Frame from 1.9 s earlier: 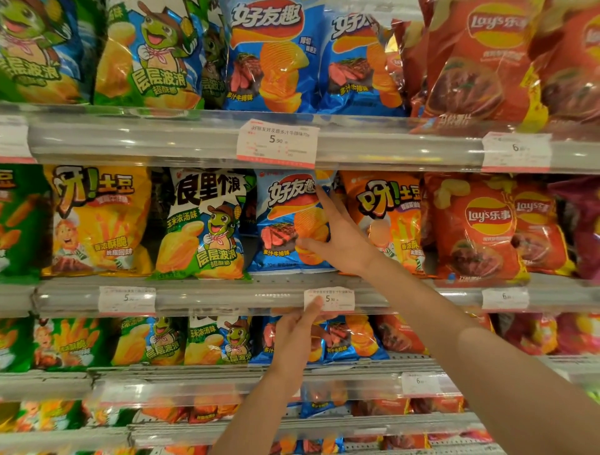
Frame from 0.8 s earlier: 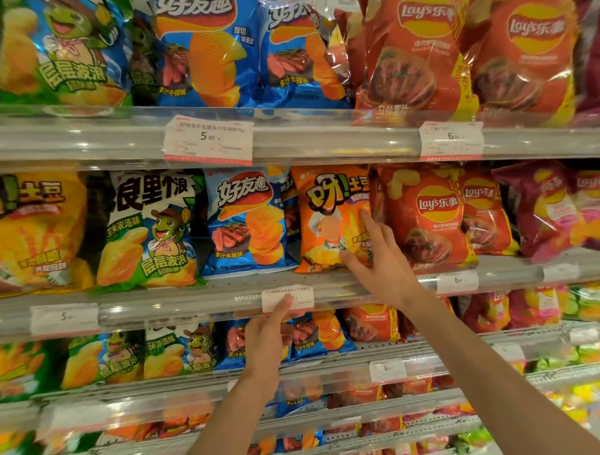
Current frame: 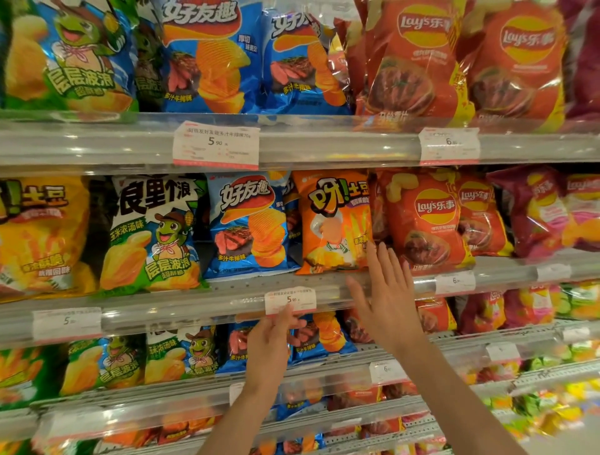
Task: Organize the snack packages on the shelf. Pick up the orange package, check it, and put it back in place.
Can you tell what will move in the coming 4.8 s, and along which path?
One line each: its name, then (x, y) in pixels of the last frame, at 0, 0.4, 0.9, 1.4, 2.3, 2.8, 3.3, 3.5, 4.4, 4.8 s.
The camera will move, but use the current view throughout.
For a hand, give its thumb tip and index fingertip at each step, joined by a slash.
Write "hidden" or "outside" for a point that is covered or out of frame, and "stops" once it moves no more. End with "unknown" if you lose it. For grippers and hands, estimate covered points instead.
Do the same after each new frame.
orange potato stick bag: (333, 220) (333, 220) (333, 220) (347, 220) (330, 243) (220, 287) outside outside outside outside
left hand: (288, 307)/(301, 321) (315, 303)/(316, 294) (339, 219)/(319, 185) (345, 218)/(327, 185) (328, 256)/(307, 206) (224, 301)/(185, 233) outside outside unknown
right hand: (352, 277)/(372, 242) (370, 305)/(380, 271) (370, 232)/(387, 198) (362, 225)/(366, 208) (355, 256)/(350, 204) (256, 300)/(258, 230) outside outside outside outside

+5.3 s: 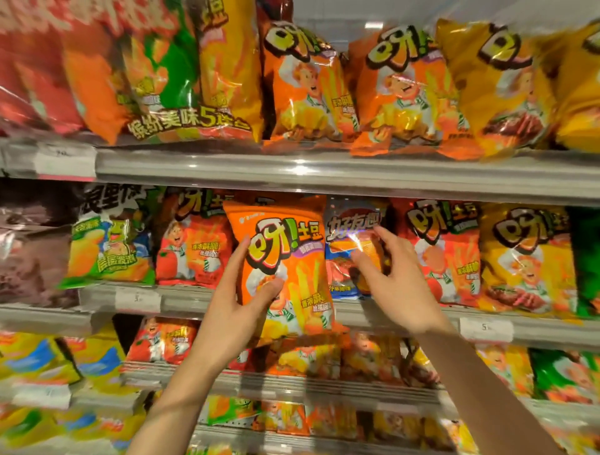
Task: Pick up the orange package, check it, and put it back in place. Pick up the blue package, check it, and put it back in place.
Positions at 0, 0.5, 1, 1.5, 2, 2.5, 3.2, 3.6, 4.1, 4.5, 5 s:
orange potato stick bag: (283, 267) (260, 271) (236, 276) (328, 253) (348, 249) (341, 242) (341, 242) (341, 242) hidden hidden hidden
blue chip bag: (354, 246) (347, 246) (326, 250) (421, 272) (445, 279) (399, 295) (417, 359) outside outside outside outside
right hand: (356, 252)/(375, 223) (339, 246)/(378, 223) (320, 245)/(348, 226) (418, 272)/(472, 225) (441, 280)/(483, 245) (402, 298)/(432, 260) (435, 364)/(431, 357) outside outside outside outside

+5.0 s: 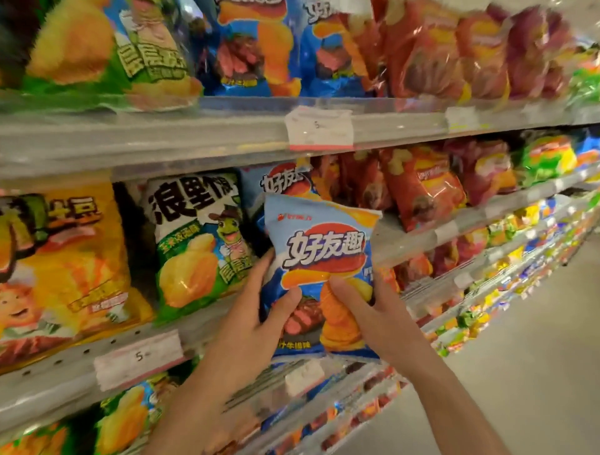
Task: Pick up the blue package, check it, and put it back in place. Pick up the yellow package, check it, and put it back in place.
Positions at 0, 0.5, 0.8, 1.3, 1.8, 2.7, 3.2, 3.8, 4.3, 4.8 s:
blue chip bag: (321, 279) (370, 208) (368, 197) (359, 200) (356, 201) stops
left hand: (297, 287)/(279, 242) (372, 210)/(340, 195) (369, 193)/(337, 175) (365, 210)/(348, 173) (364, 219)/(347, 176) (322, 220)/(305, 188) (339, 313)/(314, 287) outside outside (25, 297)/outside
right hand: (334, 281)/(335, 262) (393, 196)/(373, 201) (380, 183)/(372, 170) (372, 198)/(380, 161) (369, 200)/(365, 170) (357, 204)/(357, 176) (391, 293)/(380, 265) outside/(293, 408) (179, 363)/(201, 296) (78, 297)/(102, 227)

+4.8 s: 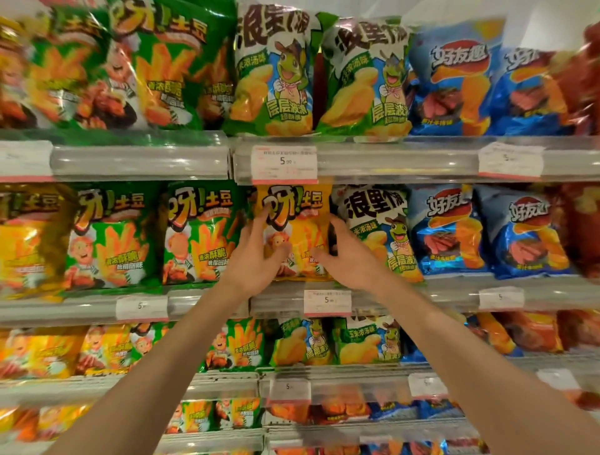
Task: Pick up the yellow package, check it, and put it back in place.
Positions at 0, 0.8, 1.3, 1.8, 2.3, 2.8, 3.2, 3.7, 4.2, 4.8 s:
yellow potato stick bag: (294, 232) (300, 256) (321, 362) (196, 418) outside outside outside outside outside outside
left hand: (290, 241)/(269, 202) (287, 254)/(266, 209) (317, 373)/(287, 295) (151, 435)/(130, 357) outside outside outside outside outside outside
right hand: (311, 249)/(325, 212) (314, 254)/(326, 205) (347, 365)/(348, 299) (192, 420)/(232, 339) unknown

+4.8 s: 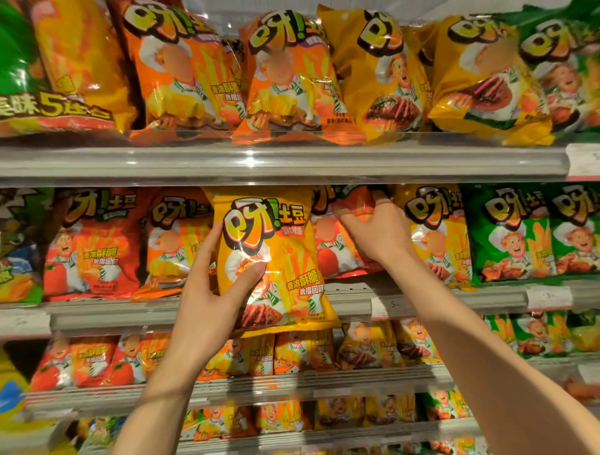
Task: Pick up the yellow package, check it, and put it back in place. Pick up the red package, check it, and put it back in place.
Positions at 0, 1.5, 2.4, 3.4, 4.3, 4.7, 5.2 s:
yellow potato stick bag: (272, 261) (340, 236) (336, 232) stops
red potato stick bag: (345, 233) (481, 262) (478, 282) (208, 391) (10, 305) outside (21, 269)
green and white chip bag: (21, 246) (21, 246) (21, 246) (21, 246) (21, 246) (21, 246) (8, 248)
left hand: (262, 265)/(225, 216) (355, 241)/(334, 210) (472, 279)/(447, 240) (162, 403)/(170, 351) outside outside outside
right hand: (338, 203)/(365, 211) (502, 247)/(499, 249) (498, 275)/(501, 278) (217, 375)/(238, 380) outside/(51, 295) outside/(10, 273) outside/(6, 261)

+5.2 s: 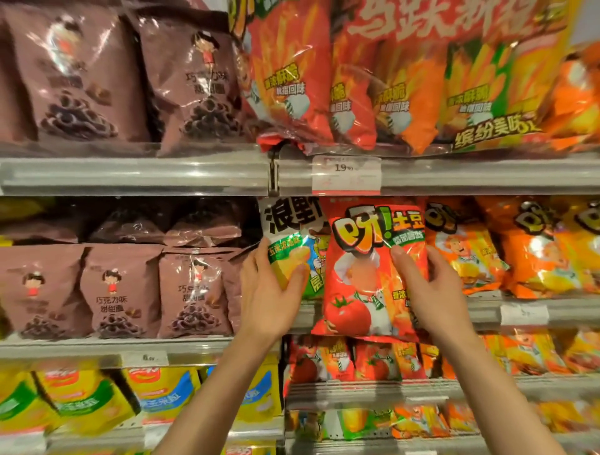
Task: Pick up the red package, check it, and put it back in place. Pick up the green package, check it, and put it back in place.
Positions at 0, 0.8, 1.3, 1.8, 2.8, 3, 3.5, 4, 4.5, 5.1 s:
red potato stick bag: (373, 267) (382, 262) (388, 245) (392, 246) (387, 232) (387, 232) (387, 232) hidden hidden hidden
green and white chip bag: (295, 249) (267, 256) (233, 272) (248, 273) (323, 330) (365, 354) outside outside outside outside
left hand: (302, 265)/(264, 237) (265, 257)/(228, 217) (226, 288)/(188, 237) (241, 291)/(206, 240) (286, 340)/(286, 311) (333, 361)/(333, 332) outside outside outside outside
right hand: (396, 248)/(396, 260) (403, 238)/(402, 245) (333, 227)/(358, 233) (322, 245)/(338, 226) (331, 352)/(335, 326) (384, 378)/(385, 351) outside outside outside outside

